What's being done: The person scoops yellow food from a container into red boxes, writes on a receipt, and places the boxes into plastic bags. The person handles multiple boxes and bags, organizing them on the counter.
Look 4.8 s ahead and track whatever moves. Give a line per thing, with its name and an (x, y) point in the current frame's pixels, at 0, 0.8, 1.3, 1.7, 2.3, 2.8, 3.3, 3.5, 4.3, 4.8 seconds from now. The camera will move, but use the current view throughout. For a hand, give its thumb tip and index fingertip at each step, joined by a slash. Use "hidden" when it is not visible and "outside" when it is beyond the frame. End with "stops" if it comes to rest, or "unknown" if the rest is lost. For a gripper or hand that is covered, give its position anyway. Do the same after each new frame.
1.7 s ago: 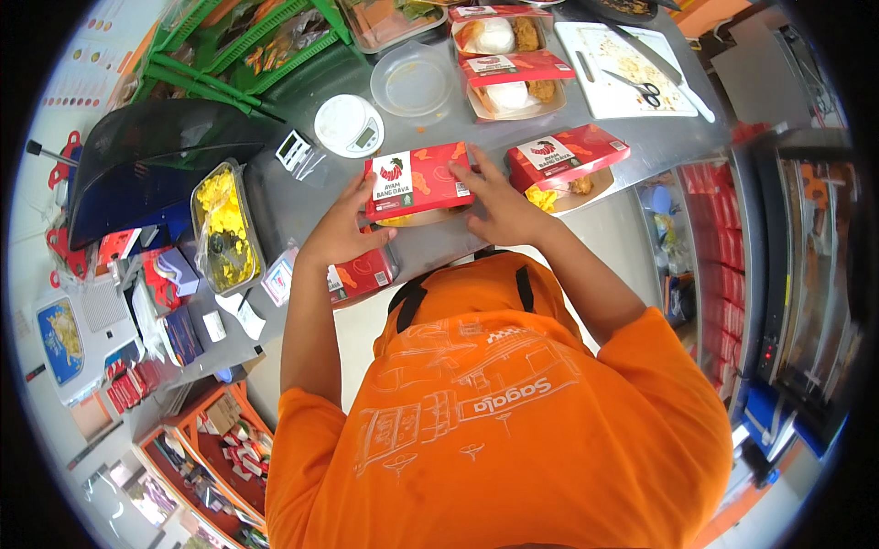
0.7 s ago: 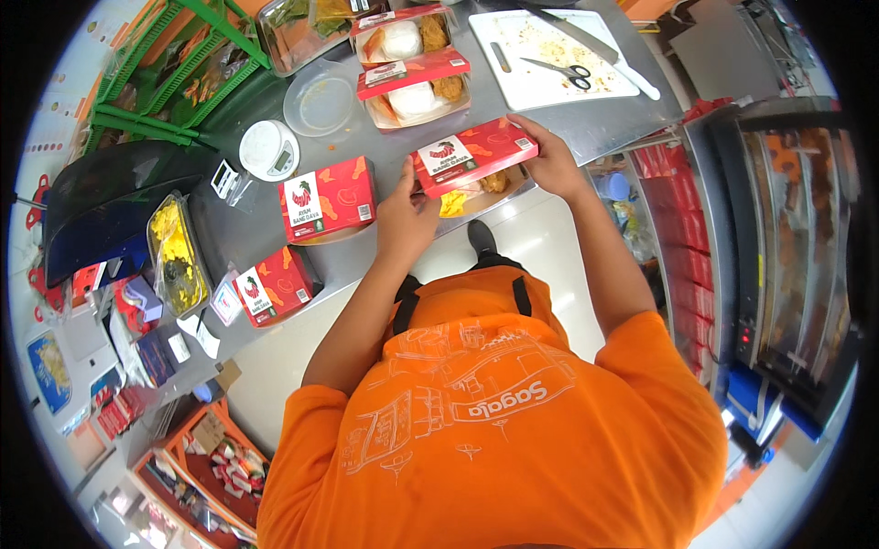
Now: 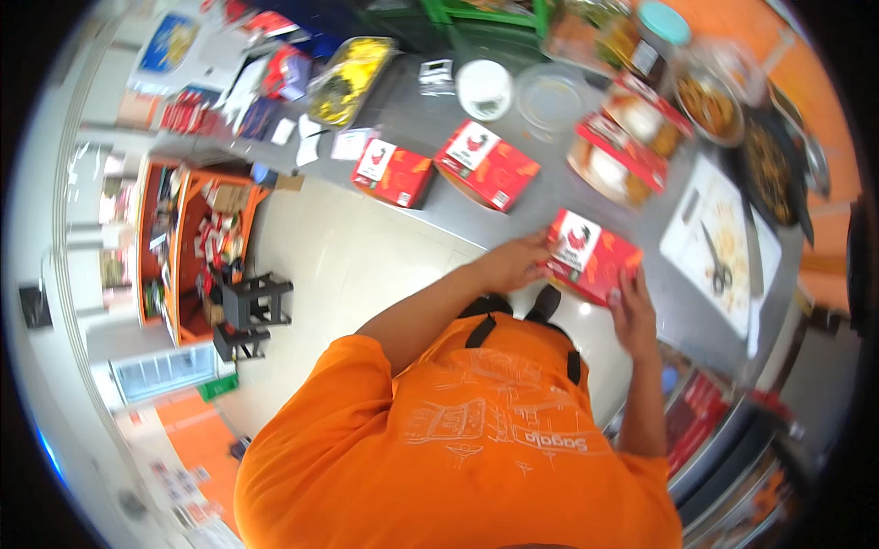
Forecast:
red chicken meal box: (592, 257) (604, 264) (603, 323) (392, 271) (249, 232) (243, 169) (247, 139) (251, 134) (252, 97) (270, 108)
blue and orange boxes with receipt: (260, 117) (260, 117) (260, 117) (260, 117) (265, 109) (243, 94) stops
left hand: (544, 271)/(563, 240) (571, 284)/(585, 257) (565, 332)/(588, 311) (374, 274)/(404, 244) (241, 254)/(255, 251) (236, 188)/(249, 183) (249, 154)/(264, 147) (253, 148)/(268, 143) (261, 110)/(271, 106) (291, 127)/(285, 121)
right hand: (609, 299)/(622, 268) (620, 311)/(635, 285) (629, 354)/(641, 343) (441, 297)/(475, 264) (282, 108)/(314, 97) (277, 100)/(302, 90) (362, 75)/(374, 81) (363, 80)/(370, 80) (276, 98)/(278, 101) (295, 114)/(296, 119)

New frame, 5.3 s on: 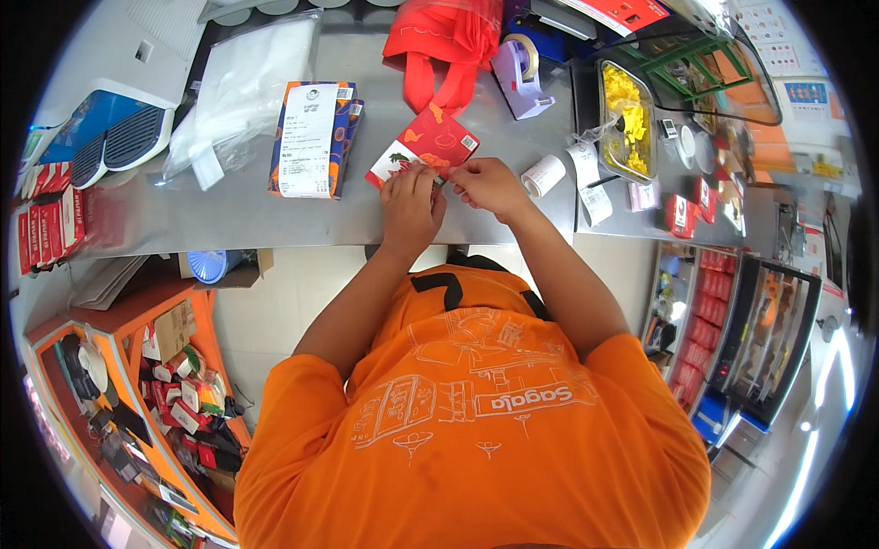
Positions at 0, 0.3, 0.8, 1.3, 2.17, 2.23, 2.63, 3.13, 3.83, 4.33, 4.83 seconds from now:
red chicken meal box: (423, 154) (445, 146) (435, 140) (473, 144) stops
red chicken meal box: (680, 215) (680, 215) (680, 215) (680, 215) (680, 215) (680, 215) (669, 197) (665, 195) (572, 188) (449, 122) (477, 145)
left hand: (439, 196)/(435, 169) (445, 193)/(452, 167) (415, 184)/(411, 156) (491, 108)/(483, 85) (585, 166)/(589, 151) (616, 194)/(622, 177) (642, 218)/(658, 191) (641, 219)/(655, 183) (510, 240)/(500, 168) (392, 162)/(368, 105) (486, 113)/(479, 87)
right hand: (451, 170)/(454, 185) (453, 172)/(467, 199) (475, 121)/(484, 116) (488, 78)/(482, 82) (619, 166)/(615, 161) (647, 194)/(646, 190) (664, 223)/(656, 224) (645, 213)/(636, 229) (619, 236)/(619, 229) (535, 130)/(530, 121) (495, 90)/(489, 94)

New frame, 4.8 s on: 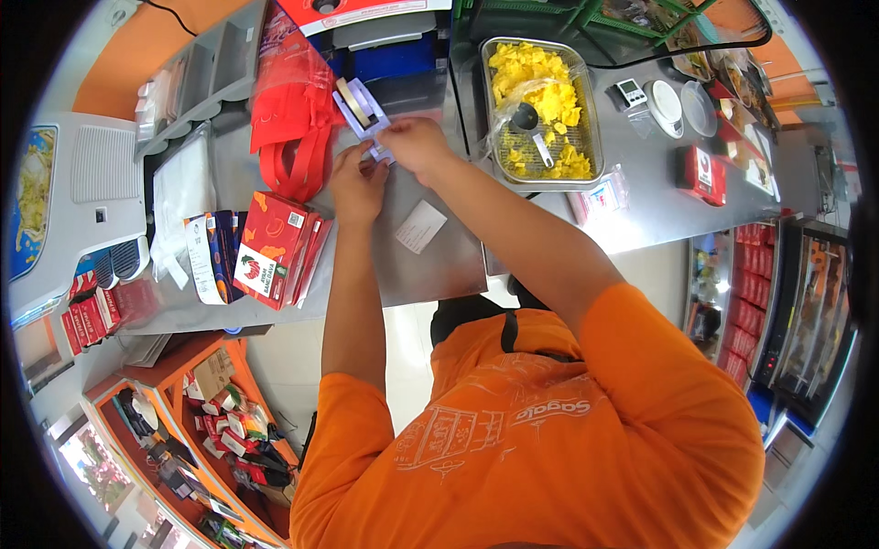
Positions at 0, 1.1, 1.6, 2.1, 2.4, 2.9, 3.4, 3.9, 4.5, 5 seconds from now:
red chicken meal box: (702, 174) (700, 163) (688, 159) (673, 166) (703, 183) (401, 251) (277, 250) (261, 254) stops
curled white paper receipt: (420, 226) (420, 226) (420, 226) (420, 226) (420, 226) (420, 226) (420, 226) (409, 231) (286, 330) (273, 287)
left hand: (384, 162)/(369, 138) (669, 195)/(687, 167) (659, 186)/(673, 169) (666, 197)/(673, 185) (694, 208)/(709, 172) (416, 270)/(370, 195) (297, 269)/(254, 239) (406, 231)/(393, 227) (326, 337)/(319, 311) (274, 289)/(268, 261)
right hand: (380, 138)/(380, 141) (692, 198)/(687, 200) (676, 186)/(670, 190) (663, 192)/(661, 212) (691, 206)/(690, 223) (625, 252)/(622, 246) (535, 233)/(528, 220) (426, 221)/(424, 186) (333, 283)/(339, 283) (299, 205)/(323, 155)

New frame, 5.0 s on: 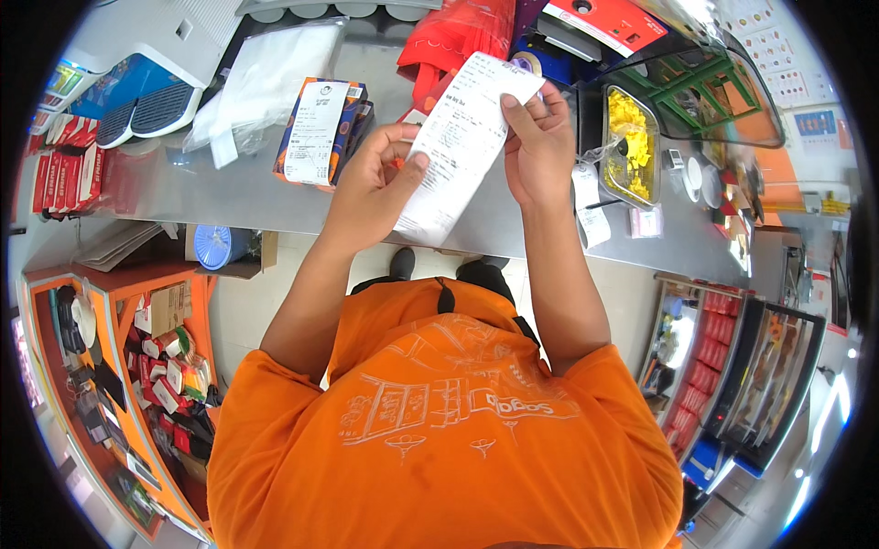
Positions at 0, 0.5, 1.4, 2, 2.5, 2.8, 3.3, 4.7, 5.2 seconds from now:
red chicken meal box: (738, 215) (738, 215) (738, 215) (738, 215) (738, 215) (738, 215) (738, 215) (728, 233) (721, 232)
curled white paper receipt: (460, 148) (453, 138) (473, 112) (469, 102) (457, 109) (487, 87) (558, 80) stops
left hand: (426, 161)/(422, 135) (423, 146)/(432, 113) (443, 168)/(458, 114) (431, 167)/(448, 111) (436, 174)/(452, 124) (448, 151)/(471, 104) (414, 132)/(412, 75) (689, 225)/(695, 209) (691, 223)/(688, 202)
right hand: (511, 98)/(535, 79) (489, 123)/(501, 105) (528, 100)/(521, 102) (525, 125)/(520, 131) (462, 95)/(474, 96) (474, 93)/(485, 96) (599, 163)/(600, 152) (705, 254)/(711, 233) (709, 247)/(708, 236)

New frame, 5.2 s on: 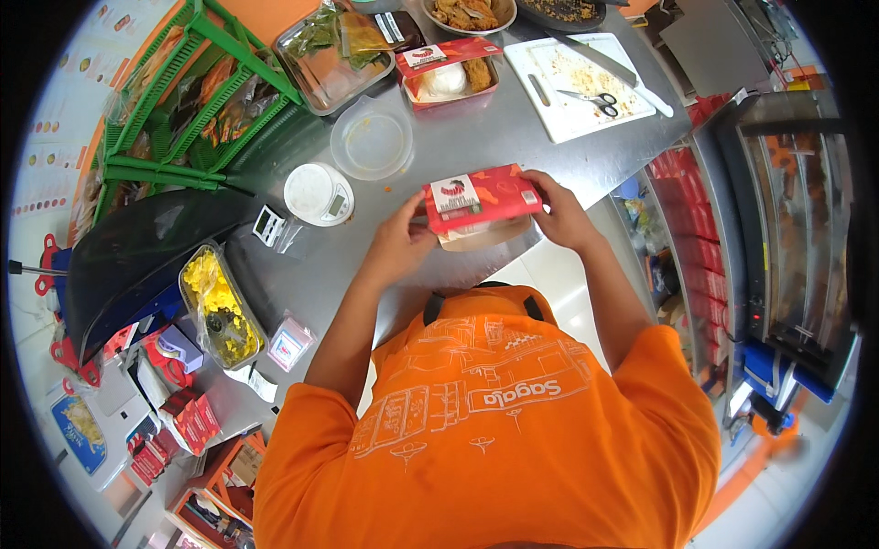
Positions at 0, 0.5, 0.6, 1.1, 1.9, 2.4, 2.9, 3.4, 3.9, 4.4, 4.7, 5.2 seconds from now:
red chicken meal box: (448, 73) (448, 73) (448, 73) (448, 73) (448, 73) (448, 73) (448, 86) (453, 89) (459, 92) (460, 102) (467, 110) (509, 179)
left hand: (432, 228)/(418, 191) (443, 260)/(443, 216) (446, 264)/(445, 217) (440, 274)/(436, 253) (427, 236)/(414, 228) (400, 120)/(362, 101) (407, 118)/(390, 89) (408, 118)/(394, 92) (431, 144)/(409, 115) (431, 153)/(410, 123) (457, 156)/(453, 96) (477, 233)/(498, 163)
right hand: (529, 198)/(522, 177) (531, 228)/(523, 190) (534, 231)/(521, 190) (514, 247)/(510, 232) (513, 252)/(505, 245) (492, 87)/(500, 55) (490, 88)/(476, 63) (496, 96)/(477, 67) (499, 120)/(482, 91) (501, 132)/(487, 112) (501, 142)/(491, 121) (546, 218)/(541, 192)

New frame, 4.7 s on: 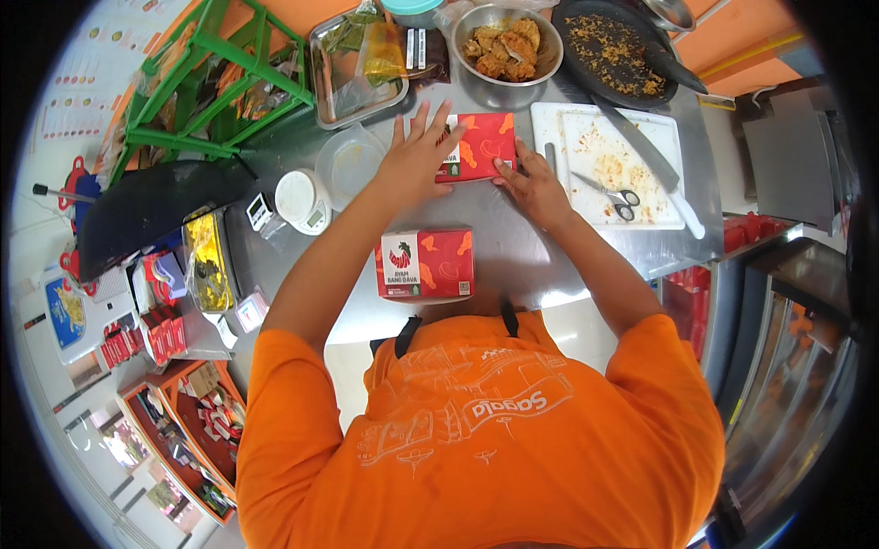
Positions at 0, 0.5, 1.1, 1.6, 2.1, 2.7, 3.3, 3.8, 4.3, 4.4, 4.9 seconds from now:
red chicken meal box: (424, 265) (424, 265) (488, 271) (409, 342) (279, 332) (235, 291) hidden hidden hidden hidden hidden
red chicken meal box: (464, 147) (453, 243) (477, 270) (381, 359) (255, 354) (213, 307) hidden hidden hidden hidden hidden
left hand: (445, 187)/(461, 125) (420, 274)/(460, 217) (453, 247)/(432, 232) (364, 343)/(363, 323) (247, 345)/(259, 331) (217, 305)/(238, 295) (260, 383)/(263, 378) (254, 432)/(255, 429) (258, 457)/(261, 451) stops
right hand: (499, 185)/(495, 161) (495, 284)/(496, 260) (518, 246)/(525, 214) (416, 319)/(418, 274) (259, 315)/(265, 299) (213, 277)/(214, 254) (206, 392)/(207, 391) (201, 414)/(204, 413) (204, 430)/(203, 432) stops

